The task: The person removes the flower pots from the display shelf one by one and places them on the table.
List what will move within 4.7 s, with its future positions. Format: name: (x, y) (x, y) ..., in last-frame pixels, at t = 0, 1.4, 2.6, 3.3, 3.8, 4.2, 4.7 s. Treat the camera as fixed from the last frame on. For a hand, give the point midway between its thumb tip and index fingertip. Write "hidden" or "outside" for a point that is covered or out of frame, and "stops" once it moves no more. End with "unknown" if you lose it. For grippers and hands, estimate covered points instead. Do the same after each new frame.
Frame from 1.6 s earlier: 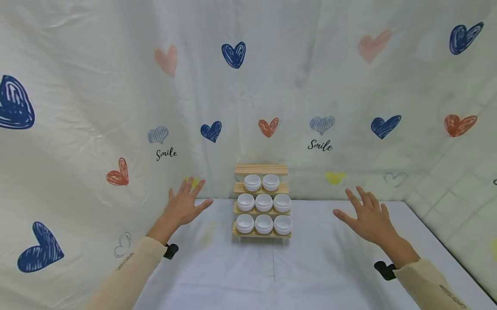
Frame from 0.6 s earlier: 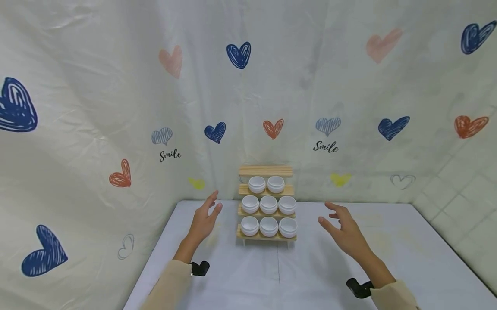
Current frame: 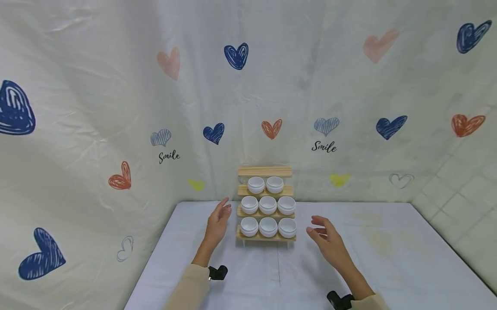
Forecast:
small white flower pot: (287, 227) (287, 227) (288, 227) (288, 227) (290, 228) (292, 229) (297, 230)
left hand: (236, 204) (246, 207) stops
right hand: (316, 222) (297, 226) (294, 226) (294, 227) (296, 229) (298, 229) (303, 230)

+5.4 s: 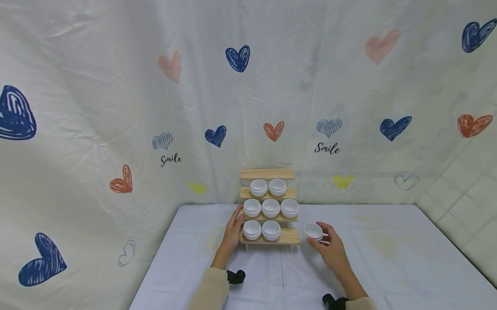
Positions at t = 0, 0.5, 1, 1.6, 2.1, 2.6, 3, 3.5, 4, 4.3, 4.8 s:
small white flower pot: (313, 232) (315, 227) (316, 223) (316, 220) (312, 216) (309, 216) stops
right hand: (319, 230) (321, 226) (322, 221) (322, 218) (318, 215) stops

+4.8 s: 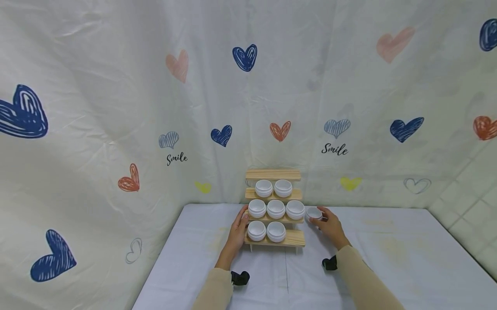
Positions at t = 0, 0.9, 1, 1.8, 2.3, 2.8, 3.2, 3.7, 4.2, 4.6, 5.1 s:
right hand: (321, 214) (321, 215) (321, 214) (323, 214) (326, 215) (334, 221) (330, 226) (306, 234) (292, 233) (287, 232) (283, 231)

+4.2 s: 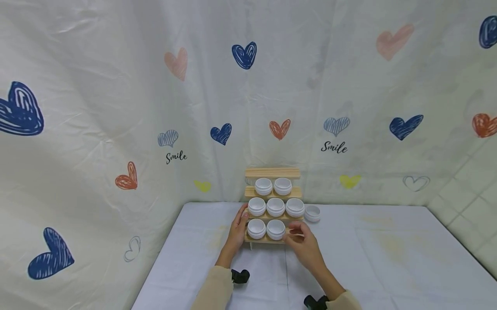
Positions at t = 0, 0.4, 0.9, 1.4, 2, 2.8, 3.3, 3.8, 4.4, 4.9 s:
right hand: (292, 231) (286, 230) (283, 229) (282, 228) (283, 229) (284, 230) (284, 229) (285, 229) (287, 230) (288, 231)

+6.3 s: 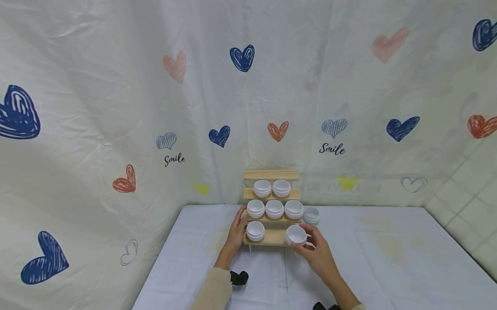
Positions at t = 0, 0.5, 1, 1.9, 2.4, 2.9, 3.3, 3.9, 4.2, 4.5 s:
small white flower pot: (296, 236) (304, 238) (312, 238) (322, 237) (324, 236) (324, 232) (327, 228) (331, 226) stops
right hand: (302, 236) (309, 238) (318, 238) (329, 235) (330, 234) (330, 231) (333, 227) (337, 225) stops

